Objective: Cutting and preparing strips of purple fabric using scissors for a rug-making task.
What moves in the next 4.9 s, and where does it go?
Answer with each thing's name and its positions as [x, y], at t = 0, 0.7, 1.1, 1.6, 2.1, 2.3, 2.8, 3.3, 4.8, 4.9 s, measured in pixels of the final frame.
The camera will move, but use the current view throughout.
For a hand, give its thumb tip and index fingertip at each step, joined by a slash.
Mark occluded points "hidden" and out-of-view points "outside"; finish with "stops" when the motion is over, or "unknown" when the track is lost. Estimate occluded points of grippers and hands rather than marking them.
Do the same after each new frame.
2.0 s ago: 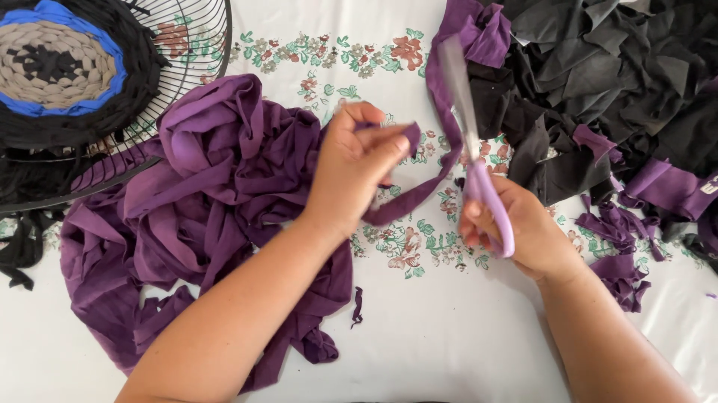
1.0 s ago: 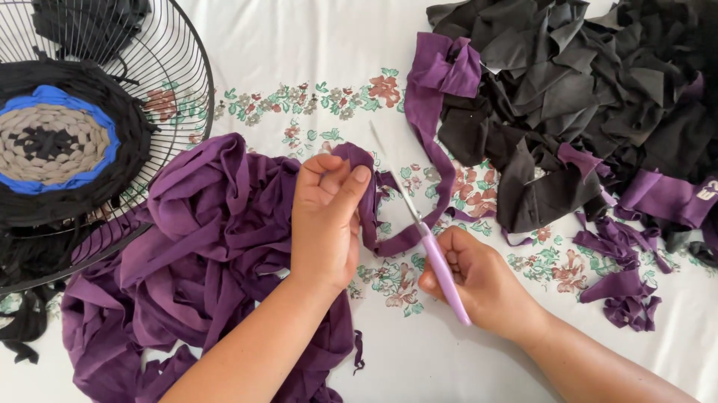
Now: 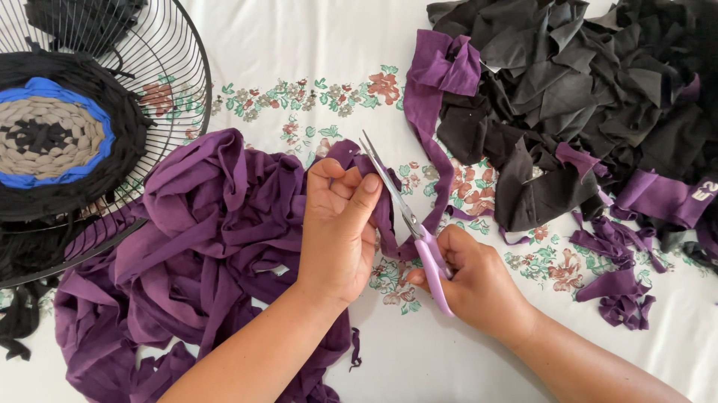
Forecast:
lilac-handled scissors: [414, 226] [524, 167] [505, 188] [475, 203] [429, 199] [426, 205] [425, 207] [450, 184] [507, 164] [512, 167]
short purple fabric strip: [443, 174] [445, 175] [445, 176] [445, 176] [443, 173] [444, 174] [444, 175] [439, 183] [459, 274] [461, 284]
left hand: [371, 181]/[343, 168] [425, 223]/[406, 198] [432, 235]/[415, 211] [434, 232]/[410, 207] [388, 191]/[358, 181] [387, 195]/[351, 183] [386, 197]/[349, 184] [388, 198]/[362, 185] [430, 320]/[460, 331] [431, 263]/[445, 264]
right hand: [409, 275]/[438, 264] [459, 228]/[468, 205] [448, 238]/[465, 209] [444, 239]/[465, 226] [437, 251]/[469, 208] [434, 255]/[466, 214] [431, 254]/[459, 220] [449, 225]/[471, 221] [459, 217]/[480, 190] [458, 226]/[473, 195]

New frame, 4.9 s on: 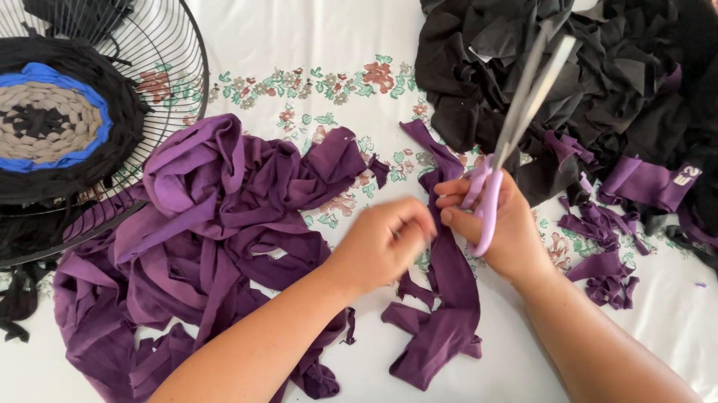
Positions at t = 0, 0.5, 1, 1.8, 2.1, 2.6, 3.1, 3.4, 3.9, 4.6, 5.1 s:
lilac-handled scissors: [501, 154] [455, 150] [437, 168] [502, 138] [510, 153] [502, 161] [505, 153] [507, 150] [508, 149] [535, 141] [533, 141]
short purple fabric strip: [453, 269] [451, 290] [426, 289] [416, 278] [426, 280] stops
left hand: [424, 248]/[437, 249] [453, 281]/[436, 267] [424, 222]/[406, 207] [402, 230]/[432, 193] [420, 229]/[434, 206] [423, 220]/[422, 189] [424, 218]/[420, 192] [421, 216]/[415, 187] [427, 219]/[425, 191] [432, 217]/[437, 180] [435, 225]/[429, 190]
right hand: [450, 212]/[464, 182] [452, 181]/[472, 179] [432, 198]/[452, 188] [469, 195]/[464, 183] [449, 211]/[458, 186] [442, 220]/[451, 195] [447, 216]/[458, 194] [450, 214]/[459, 194] [449, 214]/[457, 193] [467, 209]/[483, 190] [465, 207]/[476, 184]

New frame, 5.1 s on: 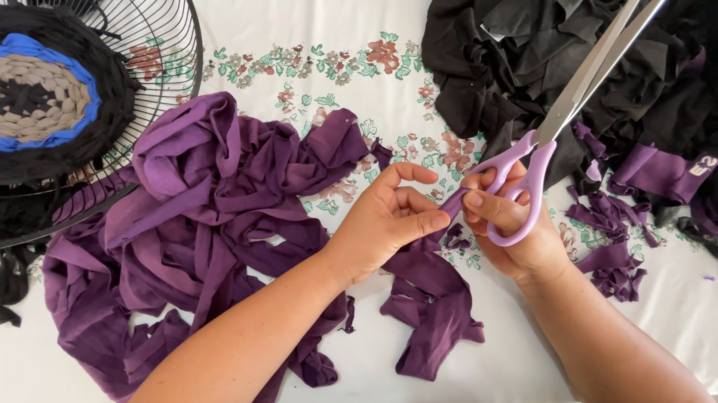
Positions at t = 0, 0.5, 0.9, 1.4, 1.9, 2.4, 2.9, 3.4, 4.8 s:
lilac-handled scissors: [549, 130] [571, 127] [563, 128] [580, 125] [571, 124] [547, 130] [550, 136] [469, 154] [420, 201]
short purple fabric strip: [429, 275] [430, 276] [427, 274] [433, 278] [434, 281] [431, 276] [431, 276] [415, 268] [400, 263]
left hand: [441, 217]/[435, 180] [439, 223]/[449, 190] [431, 202]/[437, 179] [426, 223]/[435, 206] [438, 234]/[450, 217] [446, 218]/[437, 200] [434, 214]/[427, 210] [393, 164]/[397, 139] [364, 141]/[332, 97]
right hand: [473, 199]/[485, 174] [487, 187]/[504, 172] [482, 190]/[502, 174] [495, 183]/[512, 166] [497, 180]/[508, 170] [480, 199]/[484, 182] [470, 198]/[482, 176] [448, 211]/[442, 203] [427, 251]/[434, 247]

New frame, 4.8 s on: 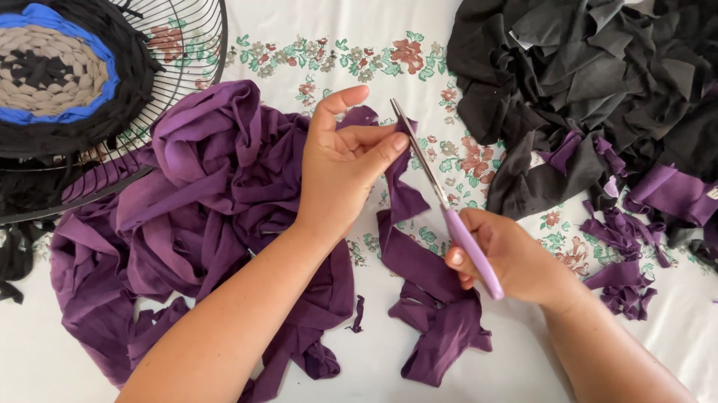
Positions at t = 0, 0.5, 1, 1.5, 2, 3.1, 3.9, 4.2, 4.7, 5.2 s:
lilac-handled scissors: [444, 204] [468, 206] [470, 208] [540, 130] [540, 137] stops
short purple fabric strip: [421, 264] [425, 272] [431, 276] [457, 307] [406, 245] [458, 208] [425, 243] [428, 250] [436, 275] [425, 266]
left hand: [394, 139]/[365, 93] [405, 151]/[378, 98] [409, 162]/[381, 105] [457, 285]/[483, 241] [395, 146]/[398, 143] [407, 161]/[419, 170] [414, 175]/[424, 177] [458, 204]/[452, 183] [466, 231]/[460, 229] [399, 180]/[413, 147]
right hand: [446, 254]/[451, 251] [470, 254]/[488, 252] [468, 252]/[498, 253] [563, 185]/[593, 173] [468, 288]/[462, 243] [515, 249]/[493, 224] [515, 223]/[499, 188] [517, 204]/[506, 190] [473, 230]/[486, 210] [497, 212]/[484, 211]

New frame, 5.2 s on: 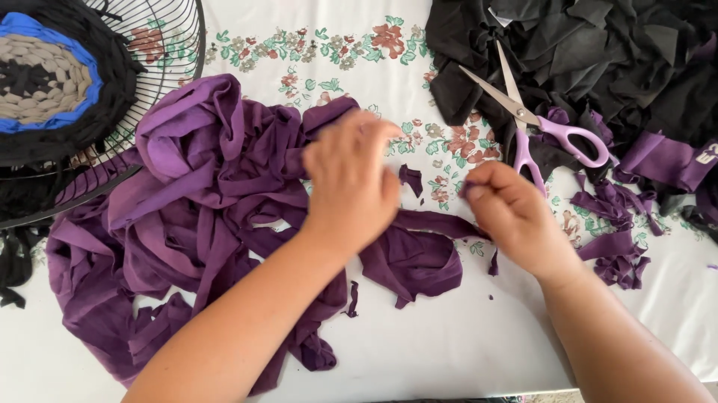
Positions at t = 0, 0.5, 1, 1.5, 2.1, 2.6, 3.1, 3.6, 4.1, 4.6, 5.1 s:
short purple fabric strip: [415, 252] [430, 273] [416, 259] [420, 263] [419, 259] [424, 264] stops
long purple fabric strip: [328, 118] [373, 160] [397, 162] [429, 168] [363, 150] [365, 152] [363, 153] [356, 149] stops
left hand: [381, 167]/[391, 133] [448, 224]/[468, 208] [394, 149]/[395, 151] [423, 173]/[417, 134] [424, 185]/[421, 183] [447, 202]/[441, 203] [433, 181]/[430, 198] [440, 202]/[443, 191] [437, 202]/[430, 200] [439, 203]/[436, 197] [460, 216]/[449, 177]
right hand: [482, 193]/[470, 192] [454, 205]/[446, 181] [496, 161]/[487, 171] [483, 173]/[479, 182] [480, 187]/[477, 168] [463, 189]/[460, 178] [455, 196]/[448, 194] [469, 187]/[452, 184] [465, 191]/[457, 192] [480, 172]/[467, 179] [473, 182]/[459, 189]

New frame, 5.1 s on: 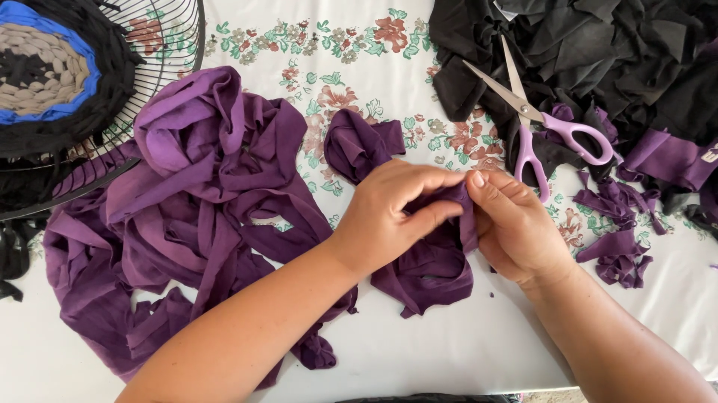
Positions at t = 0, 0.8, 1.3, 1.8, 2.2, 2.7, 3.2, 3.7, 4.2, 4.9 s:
short purple fabric strip: [429, 266] [429, 266] [423, 266] [428, 267] [420, 260] [444, 234] [606, 146] [480, 203] [471, 161] [431, 188]
long purple fabric strip: [361, 142] [360, 141] [358, 141] [360, 142] [380, 126] [354, 115] [338, 125] [340, 131] [338, 133] [327, 120]
left hand: [464, 214]/[454, 174] [446, 193]/[436, 187] [440, 186]/[430, 178] [449, 198]/[444, 181] [311, 95]/[315, 92] [280, 91]/[283, 89] [256, 89]/[266, 93] [438, 183]/[433, 180] [224, 79]/[234, 82] [401, 156]/[396, 152]
right hand: [477, 179]/[463, 186] [469, 181]/[460, 186] [472, 173]/[465, 177] [472, 181]/[460, 186] [489, 152]/[502, 162] [489, 214]/[486, 206] outside/[715, 109] [505, 166]/[497, 160] [536, 173]/[522, 152] [474, 217]/[463, 217]

